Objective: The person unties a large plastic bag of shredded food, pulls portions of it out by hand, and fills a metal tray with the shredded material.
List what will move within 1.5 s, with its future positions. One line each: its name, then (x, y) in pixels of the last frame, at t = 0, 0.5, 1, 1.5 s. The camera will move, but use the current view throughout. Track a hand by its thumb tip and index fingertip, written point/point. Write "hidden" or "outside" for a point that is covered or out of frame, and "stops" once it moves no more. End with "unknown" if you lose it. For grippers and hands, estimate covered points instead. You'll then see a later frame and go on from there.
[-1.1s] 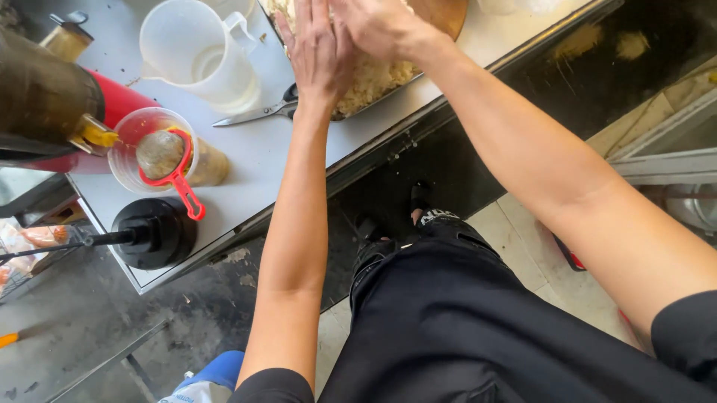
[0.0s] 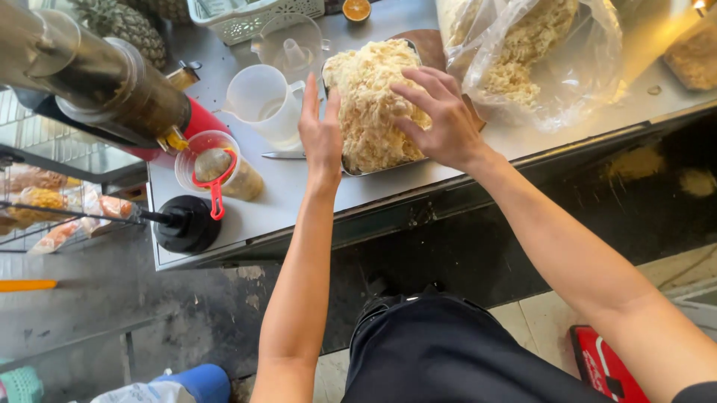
metal tray of shredded food: (378, 107) (396, 113) (399, 130) (443, 195)
left hand: (337, 97)/(313, 76) (365, 182)/(351, 161) (367, 194)/(364, 168) (400, 263)/(403, 232)
right hand: (394, 116)/(393, 85) (457, 154)/(459, 146) (449, 178)/(449, 163) (499, 253)/(485, 240)

